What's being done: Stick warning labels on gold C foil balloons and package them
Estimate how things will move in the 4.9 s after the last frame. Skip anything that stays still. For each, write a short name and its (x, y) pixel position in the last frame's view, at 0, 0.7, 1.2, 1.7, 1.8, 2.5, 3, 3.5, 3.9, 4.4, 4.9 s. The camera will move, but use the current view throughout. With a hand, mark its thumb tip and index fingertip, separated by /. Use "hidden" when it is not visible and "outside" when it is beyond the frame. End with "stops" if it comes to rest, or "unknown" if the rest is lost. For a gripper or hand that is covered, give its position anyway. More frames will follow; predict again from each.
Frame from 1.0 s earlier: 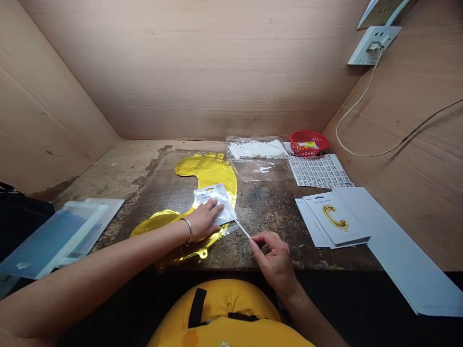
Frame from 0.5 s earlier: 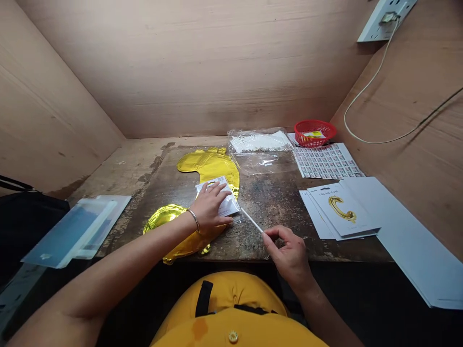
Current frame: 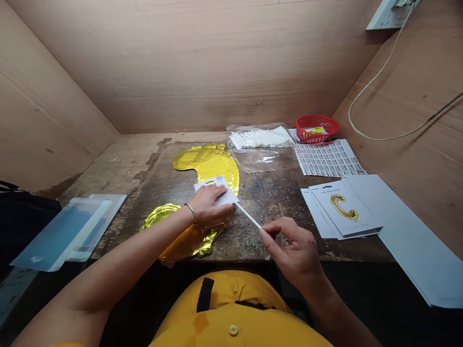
white balloon card in clear sleeve: (217, 195) (220, 197) (221, 200) (221, 199) (220, 199) (220, 199) (226, 200) stops
right hand: (264, 230)/(264, 234) (241, 209)/(241, 214) (243, 213)/(244, 213) (244, 209)/(242, 215) (244, 210)/(242, 216) (238, 207)/(242, 210) (243, 209)/(251, 213) (224, 229)/(222, 231) (219, 233)/(218, 234) (220, 238)/(212, 238) (224, 240)/(214, 238)

